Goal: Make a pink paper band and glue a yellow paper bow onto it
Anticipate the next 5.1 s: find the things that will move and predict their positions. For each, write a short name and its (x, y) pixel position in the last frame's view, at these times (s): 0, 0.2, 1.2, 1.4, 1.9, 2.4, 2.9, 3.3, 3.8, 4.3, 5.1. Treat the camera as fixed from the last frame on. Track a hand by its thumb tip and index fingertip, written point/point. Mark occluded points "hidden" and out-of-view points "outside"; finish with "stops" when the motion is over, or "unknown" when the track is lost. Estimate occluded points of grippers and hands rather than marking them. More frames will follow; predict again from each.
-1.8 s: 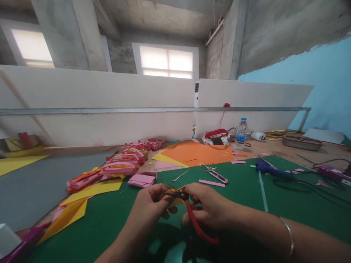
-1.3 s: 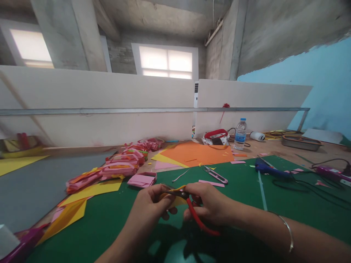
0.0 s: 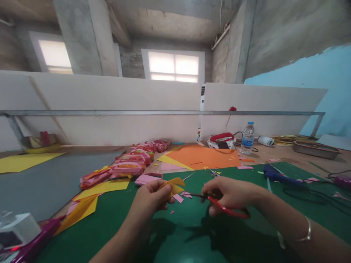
red-handled scissors: (215, 202) (211, 183) (198, 203) (204, 183) (201, 193) (202, 202) (196, 207) stops
yellow paper bow piece: (174, 186) (184, 203) (189, 201) (181, 191) (182, 196) (161, 178) (164, 180) (164, 181) (164, 181) (164, 181) (171, 186)
left hand: (177, 186)/(174, 190) (187, 200)/(185, 195) (196, 204)/(195, 201) (188, 194)/(180, 182) (194, 203)/(190, 194) (166, 182)/(163, 179) (168, 183)/(166, 180) (169, 183)/(168, 179) (169, 182)/(167, 178) (170, 183)/(168, 178) (177, 188)/(175, 183)
right hand: (210, 216)/(205, 205) (203, 192)/(197, 180) (200, 202)/(187, 192) (195, 188)/(191, 174) (190, 209)/(187, 188) (186, 206)/(187, 207) (181, 211)/(184, 214) (178, 211)/(182, 211) (178, 208)/(183, 211) (177, 214)/(186, 214) (188, 211)/(183, 209)

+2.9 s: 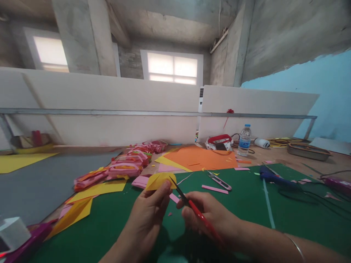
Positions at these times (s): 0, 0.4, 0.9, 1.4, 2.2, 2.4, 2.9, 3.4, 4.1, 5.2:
yellow paper bow piece: (162, 181) (163, 182) (162, 182) (162, 182) (169, 187) (169, 186) (171, 188) (175, 193) (177, 196) (180, 198)
left hand: (166, 184)/(165, 181) (167, 184)/(166, 180) (168, 183)/(166, 179) (168, 184)/(166, 179) (176, 189)/(173, 184) (176, 190)/(173, 184) (176, 184)/(172, 183) (180, 190)/(177, 190) (183, 193)/(179, 195) (184, 196)/(180, 198)
right hand: (179, 212)/(183, 216) (176, 212)/(180, 212) (177, 209)/(181, 213) (175, 215)/(185, 215) (186, 213)/(181, 210) (186, 211)/(183, 211) (191, 212)/(187, 212) (191, 217)/(183, 197) (193, 214)/(188, 206) (196, 214)/(187, 207)

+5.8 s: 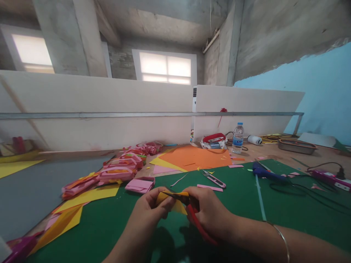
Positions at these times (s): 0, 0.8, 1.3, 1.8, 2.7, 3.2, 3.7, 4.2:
red-handled scissors: (190, 210) (195, 202) (197, 191) (196, 198) (189, 210) stops
yellow paper bow piece: (173, 200) (174, 197) (175, 196) (160, 183) (167, 187) (167, 187) (166, 186) (170, 188)
right hand: (190, 214)/(185, 210) (185, 210)/(178, 197) (184, 201)/(182, 186) (179, 201)/(181, 198) (172, 215)/(183, 220) (170, 215)/(181, 219) (170, 213)/(183, 222) (170, 217)/(180, 218)

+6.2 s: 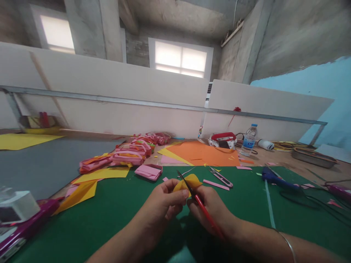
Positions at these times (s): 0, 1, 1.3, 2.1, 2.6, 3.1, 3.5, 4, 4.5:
yellow paper bow piece: (187, 184) (180, 172) (181, 172) (183, 173) (183, 174) (187, 178) (188, 178) (189, 179) (190, 180)
left hand: (190, 192)/(188, 186) (182, 178)/(178, 184) (183, 179)/(179, 182) (186, 181)/(182, 185) (185, 181)/(182, 185) (188, 186)/(184, 190) (189, 187)/(184, 191) (189, 189)/(187, 192) (190, 189)/(187, 193)
right hand: (190, 206)/(185, 208) (195, 210)/(181, 196) (195, 203)/(183, 192) (191, 202)/(187, 200) (187, 203)/(190, 201) (194, 203)/(186, 199) (194, 202)/(190, 203) stops

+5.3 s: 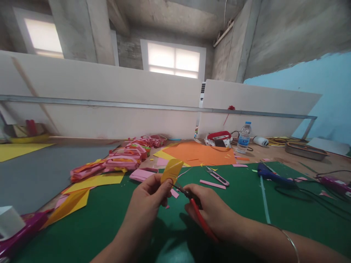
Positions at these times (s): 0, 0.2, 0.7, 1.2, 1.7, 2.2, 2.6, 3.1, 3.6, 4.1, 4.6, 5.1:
red-handled scissors: (195, 207) (194, 205) (192, 205) (194, 204) (195, 202) (195, 202) (195, 202) (194, 203) (195, 203) (200, 199) (204, 184) (203, 186)
yellow paper bow piece: (172, 172) (173, 173) (173, 175) (173, 177) (177, 180) (180, 181) (182, 182) (182, 182) (183, 182) (167, 171) (186, 181) (188, 185)
left hand: (176, 179)/(173, 185) (178, 180)/(175, 185) (179, 183)/(174, 189) (178, 184)/(175, 187) (181, 186)/(175, 194) unknown
right hand: (192, 209)/(182, 201) (190, 208)/(182, 200) (185, 205)/(182, 200) (184, 204)/(187, 204) (188, 200)/(186, 198) (195, 201)/(188, 202) (193, 200)/(187, 200) (193, 201)/(188, 203) (194, 203)/(189, 204) (192, 203)/(185, 194) (184, 193)/(186, 179) (188, 196)/(184, 180)

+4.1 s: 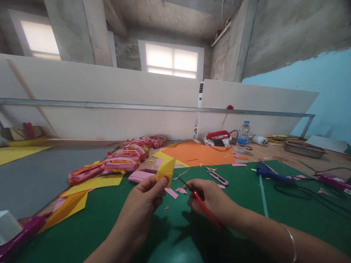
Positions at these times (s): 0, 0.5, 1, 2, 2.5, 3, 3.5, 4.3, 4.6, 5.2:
red-handled scissors: (199, 199) (202, 185) (201, 186) (203, 186) (204, 182) (202, 185) (202, 185) (208, 200) (208, 201) (204, 203)
yellow paper bow piece: (166, 172) (185, 181) (186, 186) (174, 184) (174, 185) (181, 196) (181, 195) (166, 186) (167, 187) (172, 193)
left hand: (173, 179)/(169, 182) (186, 192)/(182, 197) (185, 189)/(181, 193) (173, 181)/(171, 186) (173, 182)/(170, 187) (183, 191)/(177, 196) (183, 190)/(178, 199) (168, 181)/(163, 188) (169, 182)/(164, 189) (173, 188)/(168, 196)
right hand: (191, 203)/(184, 194) (183, 194)/(185, 180) (187, 197)/(183, 180) (188, 190)/(187, 177) (190, 192)/(188, 176) (192, 193)/(187, 177) (190, 193)/(188, 177) (199, 216)/(202, 215) (198, 216)/(202, 218) (194, 217)/(203, 221)

